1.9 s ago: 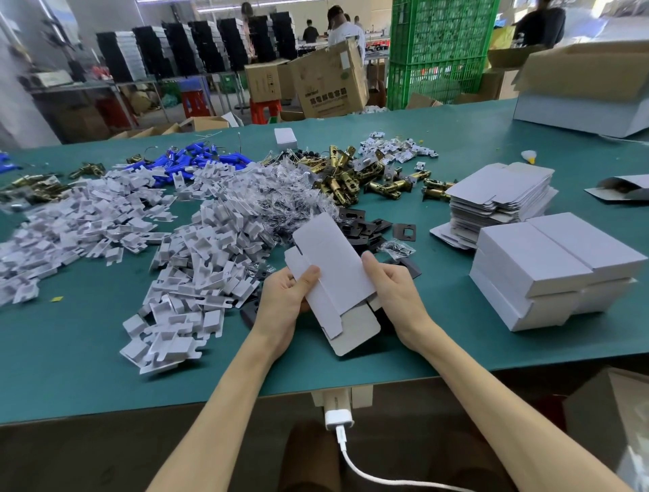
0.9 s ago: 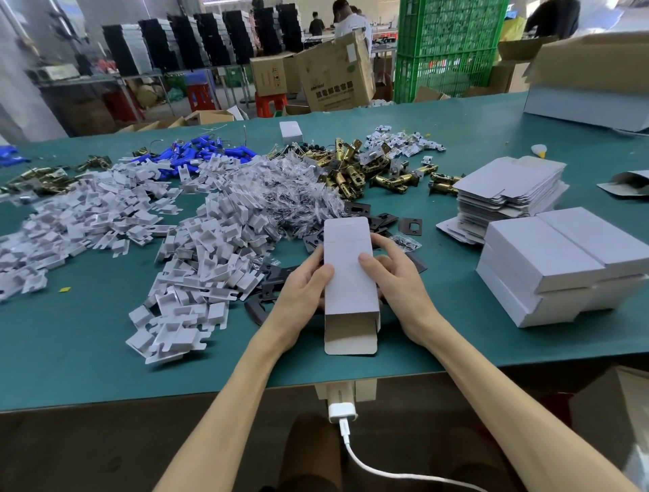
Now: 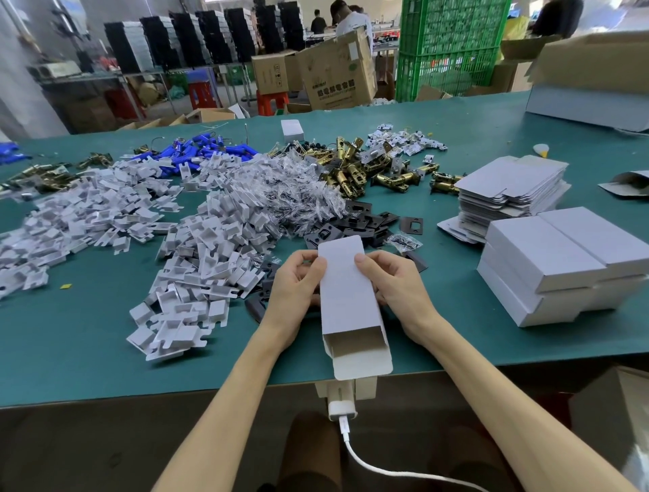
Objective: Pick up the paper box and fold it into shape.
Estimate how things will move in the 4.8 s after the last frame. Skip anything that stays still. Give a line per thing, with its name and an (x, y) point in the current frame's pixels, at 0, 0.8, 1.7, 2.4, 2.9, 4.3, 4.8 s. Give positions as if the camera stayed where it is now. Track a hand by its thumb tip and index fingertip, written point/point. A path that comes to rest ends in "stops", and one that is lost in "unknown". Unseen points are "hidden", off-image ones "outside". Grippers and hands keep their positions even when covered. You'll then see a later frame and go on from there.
white paper box: (351, 301) (361, 301) (359, 299) (360, 305) (362, 304) (365, 253) (363, 253)
left hand: (324, 259)/(326, 259) (335, 265)/(337, 244) (333, 263)/(335, 244) (333, 262)/(338, 255) (342, 266)/(337, 261) (314, 255)/(321, 250) (311, 252)/(307, 257)
right hand: (358, 255)/(354, 269) (363, 252)/(367, 258) (363, 251)/(367, 259) (362, 251)/(365, 247) (368, 246)/(363, 248) (375, 249)/(376, 242) (370, 255)/(368, 251)

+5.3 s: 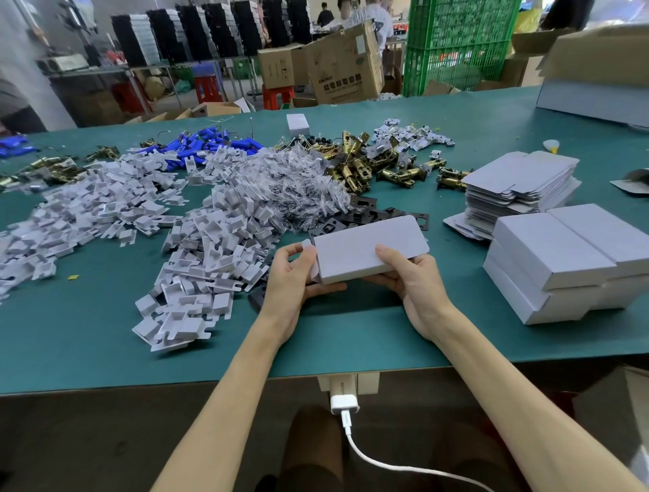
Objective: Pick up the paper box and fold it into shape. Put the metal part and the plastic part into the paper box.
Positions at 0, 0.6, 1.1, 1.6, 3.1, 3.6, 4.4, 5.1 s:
white paper box: (368, 250) (366, 248) (365, 246) (368, 244) (358, 241) (352, 241) (335, 244) (326, 240)
left hand: (312, 247)/(313, 248) (310, 251)/(328, 248) (310, 250)/(328, 242) (313, 253)/(312, 262) (308, 248)/(318, 233) (317, 246)/(337, 275) (319, 246)/(323, 251) (309, 239)/(319, 250)
right hand: (378, 249)/(374, 245) (375, 249)/(374, 242) (374, 250)/(371, 238) (376, 248)/(375, 237) (354, 271)/(374, 217) (348, 268)/(351, 250) (362, 241)/(361, 235) (341, 183)/(352, 201)

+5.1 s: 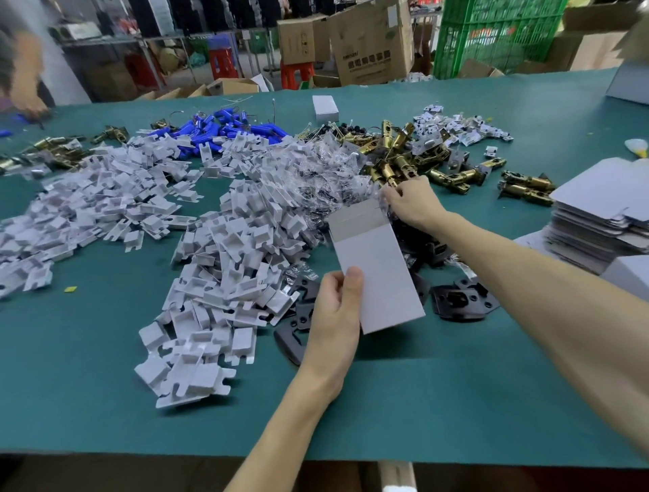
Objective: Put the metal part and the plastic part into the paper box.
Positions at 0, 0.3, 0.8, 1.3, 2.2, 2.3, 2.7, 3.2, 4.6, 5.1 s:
white paper box: (375, 270) (377, 270) (379, 269) (400, 280) (412, 300) (409, 302) (408, 301) (413, 253) (405, 280) (409, 272)
brass metal latch: hidden hidden (389, 187) (418, 169) (416, 269) hidden hidden hidden hidden hidden
left hand: (356, 269)/(363, 279) (357, 270)/(364, 279) (357, 269)/(364, 278) (382, 283)/(379, 279) (411, 322)/(400, 287) (411, 324)/(402, 286) (409, 322)/(400, 286) (398, 330)/(392, 306) (401, 325)/(397, 313) (393, 314)/(389, 293)
right hand: (385, 186)/(399, 210) (403, 198)/(399, 197) (392, 183)/(403, 186) (435, 154)/(433, 194) (396, 253)/(420, 262) (390, 262)/(419, 274) (399, 255)/(424, 276) (326, 264)/(316, 274) (288, 300)/(298, 283) (284, 262)/(296, 252)

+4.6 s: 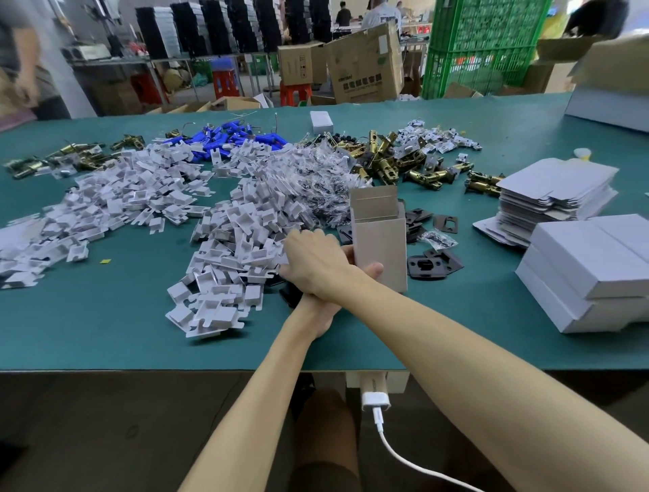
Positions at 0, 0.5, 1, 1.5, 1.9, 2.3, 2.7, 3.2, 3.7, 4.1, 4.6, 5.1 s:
white paper box: (380, 241) (383, 235) (379, 247) (378, 247) (381, 218) (381, 231) stops
small white plastic part: hidden (302, 221) (383, 208) hidden hidden hidden hidden hidden hidden hidden hidden hidden
left hand: (377, 276)/(375, 267) (371, 268)/(368, 253) (379, 267)/(373, 249) (378, 266)/(372, 248) (363, 282)/(364, 266) (359, 278)/(358, 268) (356, 284)/(363, 270) (362, 278)/(360, 261) (368, 276)/(362, 268) (379, 275)/(374, 277) (381, 274)/(372, 280) (388, 277)/(375, 281)
right hand: (289, 263)/(298, 251) (288, 223)/(297, 218) (375, 197)/(374, 184) (384, 197)/(377, 203) (303, 252)/(308, 248) (299, 270)/(302, 258) (297, 283)/(309, 267) (298, 280)/(314, 264) (313, 257)/(315, 261) (316, 246)/(304, 250) (312, 249)/(304, 248) (306, 248)/(300, 242)

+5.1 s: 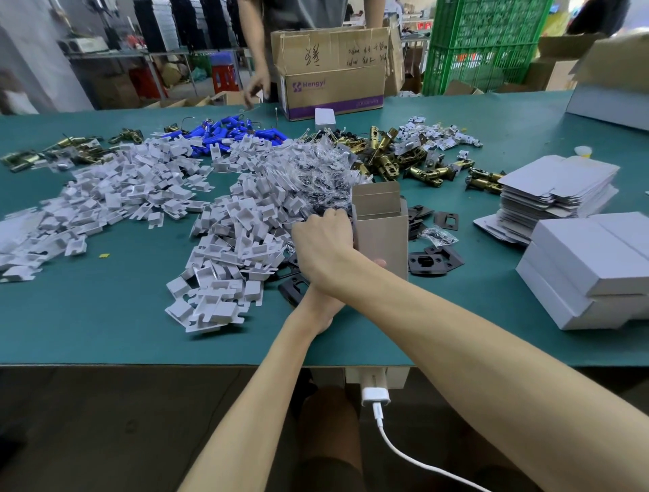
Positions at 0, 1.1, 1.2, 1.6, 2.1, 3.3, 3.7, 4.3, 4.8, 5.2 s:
white paper box: (381, 231) (382, 247) (381, 246) (382, 247) (382, 250) (383, 222) (386, 224) (381, 248) stops
small clear bag of screws: hidden hidden hidden hidden hidden hidden hidden (347, 186) (380, 212) (379, 212)
left hand: (388, 273)/(376, 277) (381, 262)/(377, 244) (381, 263)/(377, 245) (383, 265)/(377, 246) (382, 264)/(378, 248) (361, 263)/(366, 248) (362, 267)/(368, 261) (383, 260)/(375, 245) stops
right hand: (306, 244)/(300, 238) (387, 197)/(382, 193) (386, 200)/(379, 197) (391, 205)/(381, 201) (368, 209)/(387, 224) (328, 230)/(332, 215) (328, 226)/(328, 208) (329, 167)/(350, 168) (367, 201)/(385, 196) (372, 187)/(399, 202)

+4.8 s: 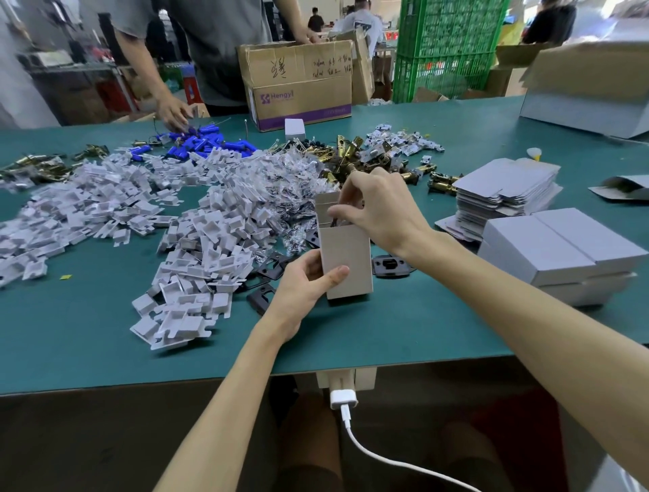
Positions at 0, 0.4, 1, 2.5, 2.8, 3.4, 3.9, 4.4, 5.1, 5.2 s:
white paper box: (345, 252) (345, 252) (344, 254) (344, 287) (349, 290) (350, 294) (349, 293) (339, 270) (360, 269) (359, 270)
left hand: (347, 267)/(340, 250) (348, 267)/(341, 250) (345, 266)/(338, 249) (327, 256)/(334, 254) (331, 258)/(341, 255) (332, 259)/(344, 257) (330, 259)/(331, 240) (300, 238)/(309, 253) (322, 251)/(333, 251) (321, 252)/(332, 250)
right hand: (326, 210)/(343, 204) (330, 196)/(357, 209) (353, 212)/(338, 213) (356, 254)/(354, 255) (358, 255)/(354, 256) (358, 258)/(346, 257) (353, 255)/(364, 246) (346, 265)/(343, 245) (374, 240)/(373, 248) (369, 241)/(371, 248)

